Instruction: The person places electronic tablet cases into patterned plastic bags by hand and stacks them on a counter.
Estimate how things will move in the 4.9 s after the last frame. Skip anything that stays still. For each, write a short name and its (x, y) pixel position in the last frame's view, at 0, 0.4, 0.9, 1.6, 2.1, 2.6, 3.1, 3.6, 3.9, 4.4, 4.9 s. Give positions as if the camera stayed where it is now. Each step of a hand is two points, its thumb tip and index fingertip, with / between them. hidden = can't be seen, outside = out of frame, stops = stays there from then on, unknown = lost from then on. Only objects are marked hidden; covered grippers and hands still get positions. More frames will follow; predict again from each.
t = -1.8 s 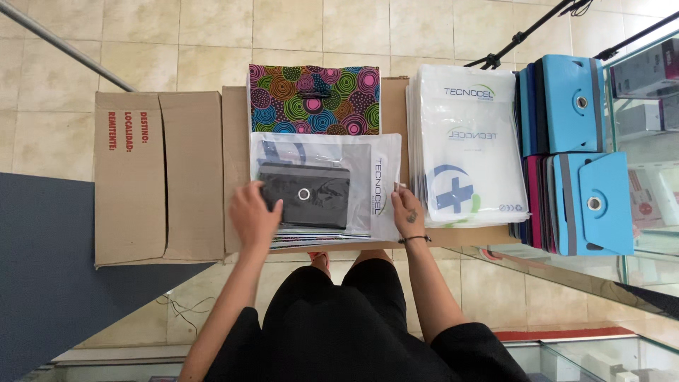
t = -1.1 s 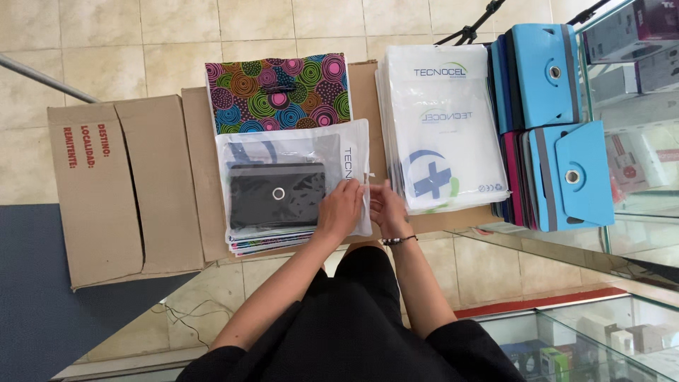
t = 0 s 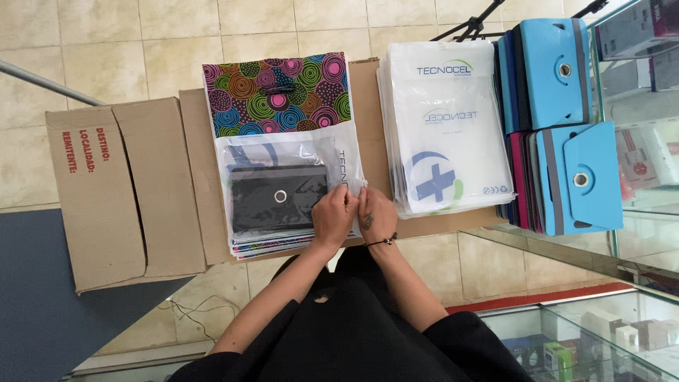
black tablet case: (279, 197) (279, 197) (279, 197) (289, 201) (313, 200) (537, 153) (575, 76) (543, 86) (569, 65) stops
white translucent Tecnocel bag: (291, 185) (292, 186) (294, 192) (308, 190) (281, 197) (248, 137) (271, 142) (295, 137) (313, 90) (461, 110) (416, 127)
left hand: (349, 195)/(346, 204) (336, 195)/(336, 208) (336, 207)/(336, 220) (288, 184)/(272, 175) (205, 192)/(198, 182) (168, 163)/(163, 166) (214, 168)/(216, 173) (243, 174)/(241, 167) (278, 150)/(281, 140) (384, 179)/(390, 173) (392, 183)/(376, 174)
right hand: (362, 191)/(366, 207) (367, 188)/(365, 189) (346, 200)/(352, 202) (335, 199)/(328, 184) (385, 206)/(383, 189) (616, 140)/(620, 117) (523, 25)/(548, 19) (499, 40)/(521, 20) (499, 51)/(529, 17) (568, 67)/(596, 26) (508, 135)/(533, 100)

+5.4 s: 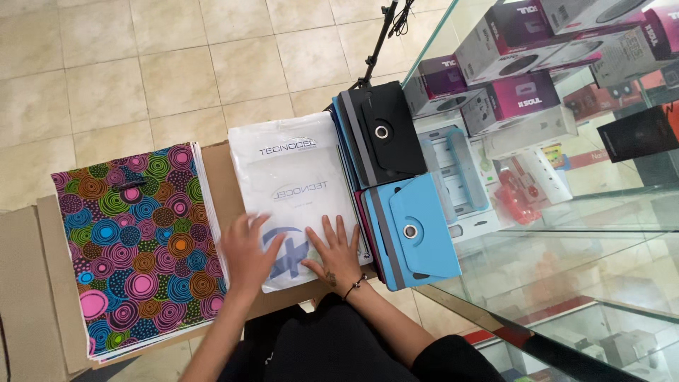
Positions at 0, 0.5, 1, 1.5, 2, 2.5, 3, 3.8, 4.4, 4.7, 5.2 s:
left hand: (285, 237)/(268, 220) (318, 150)/(297, 121) (317, 160)/(301, 124) (256, 188)/(241, 176) (160, 231)/(148, 216) (128, 182)/(106, 167) (98, 230)/(77, 211) (137, 326)/(103, 290) (132, 273)/(109, 250) (154, 336)/(139, 288) (141, 345)/(125, 315)
right hand: (301, 262)/(306, 229) (295, 265)/(303, 228) (296, 263)/(304, 225) (304, 267)/(308, 231) (178, 238)/(177, 225) (194, 154)/(201, 140) (174, 215)/(177, 203) (182, 297)/(187, 266) (194, 242)/(202, 215) (163, 320)/(160, 286) (213, 317)/(208, 289)

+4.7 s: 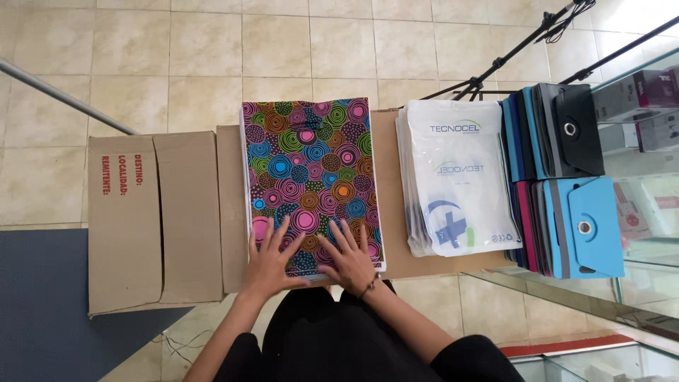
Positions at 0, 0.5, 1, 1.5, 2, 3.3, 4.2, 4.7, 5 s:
colorful circle-patterned plastic bag: (312, 187) (312, 187) (312, 187) (312, 187) (312, 187) (313, 190) (309, 173) (308, 174) (308, 190)
left hand: (313, 275)/(302, 229) (297, 281)/(288, 250) (290, 271)/(277, 243) (177, 250)/(225, 162) (200, 237)/(252, 157) (334, 283)/(339, 261) (286, 232)/(274, 225) (210, 191)/(207, 195) (218, 199)/(225, 197)
right hand: (320, 263)/(323, 231) (359, 271)/(362, 243) (367, 257)/(373, 241) (451, 202)/(405, 164) (463, 208)/(415, 165) (392, 237)/(386, 243) (377, 182)/(364, 168) (350, 244)/(348, 241) (327, 255)/(327, 251)

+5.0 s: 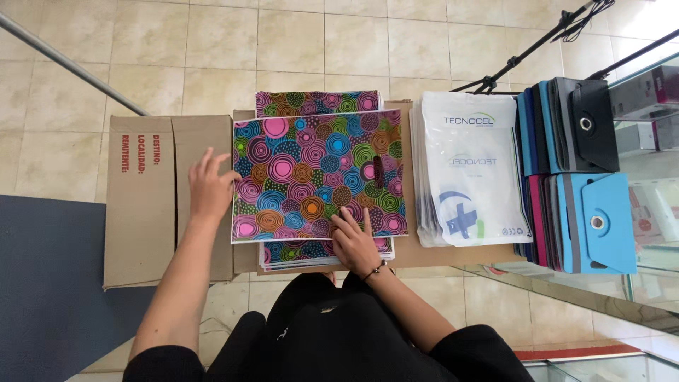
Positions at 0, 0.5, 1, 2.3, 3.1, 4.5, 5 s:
white translucent Tecnocel bag: (474, 167) (474, 167) (474, 167) (474, 167) (496, 174) (322, 206) (306, 196)
light blue tablet case: (596, 223) (596, 223) (596, 223) (596, 223) (607, 231) (532, 203) (470, 214)
left hand: (232, 181)/(239, 178) (262, 166)/(284, 181) (209, 210)/(261, 138) (316, 195)/(313, 213) (427, 204)/(412, 194) (282, 162)/(284, 153) (361, 256)/(348, 234)
right hand: (335, 239)/(336, 235) (410, 171)/(393, 200) (460, 186)/(412, 144) (419, 199)/(418, 223) (564, 274)/(567, 283) (564, 227)/(562, 218) (519, 223)/(517, 216)

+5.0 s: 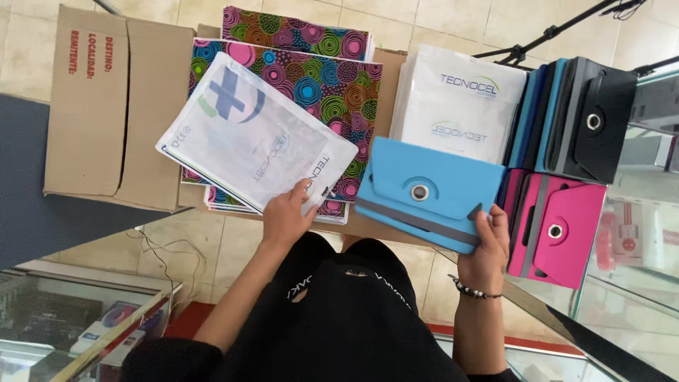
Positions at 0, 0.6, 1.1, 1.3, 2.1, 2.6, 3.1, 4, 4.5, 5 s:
white translucent Tecnocel bag: (258, 138) (226, 130) (235, 138) (224, 128) (305, 150) (310, 156) (286, 137) (120, 168) (106, 166) (111, 167)
light blue tablet case: (429, 194) (351, 205) (290, 178) (266, 158) (272, 129) (276, 143) (234, 153) (73, 183) (29, 187) (40, 185)
left hand: (320, 213)/(310, 188) (295, 196)/(283, 177) (289, 218)/(310, 197) (286, 220)/(308, 200) (286, 61)/(280, 27) (260, 120)/(265, 104) (239, 154)/(240, 136) (188, 164)/(171, 146) (191, 163)/(188, 151) (195, 155)/(192, 151)
right hand: (485, 214)/(487, 207) (418, 192)/(413, 187) (350, 215)/(351, 194) (325, 204)/(330, 181) (317, 188)/(329, 162) (347, 183)/(348, 167) (393, 137)/(394, 132) (262, 151)/(265, 150) (201, 153)/(216, 156) (201, 150)/(218, 153)

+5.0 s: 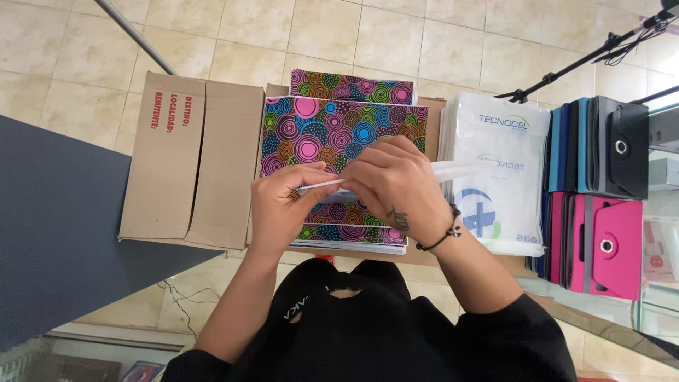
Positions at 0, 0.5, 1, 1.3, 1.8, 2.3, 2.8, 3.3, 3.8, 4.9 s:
white translucent Tecnocel bag: (355, 185) (362, 188) (380, 188) (388, 185) (401, 182) (412, 177) (419, 174) (418, 174) (401, 179) (425, 147)
light blue tablet case: (342, 195) (354, 191) (379, 196) (385, 194) (406, 190) (427, 187) (438, 181) (419, 184) (403, 187) (414, 183)
left hand: (335, 185)/(334, 181) (356, 195)/(359, 182) (354, 192)/(362, 178) (369, 183)/(375, 175) (406, 185)/(416, 158) (412, 174)/(417, 168) (420, 167)/(427, 157) (442, 166)/(448, 155) (359, 193)/(376, 152) (412, 152)/(416, 138)
right hand: (344, 180)/(356, 183) (371, 177)/(369, 157) (398, 175)/(397, 145) (406, 182)/(409, 139) (424, 172)/(430, 144) (441, 173)/(450, 138) (455, 170)/(474, 119) (457, 169)/(472, 126) (451, 198)/(461, 118) (446, 180)/(449, 175)

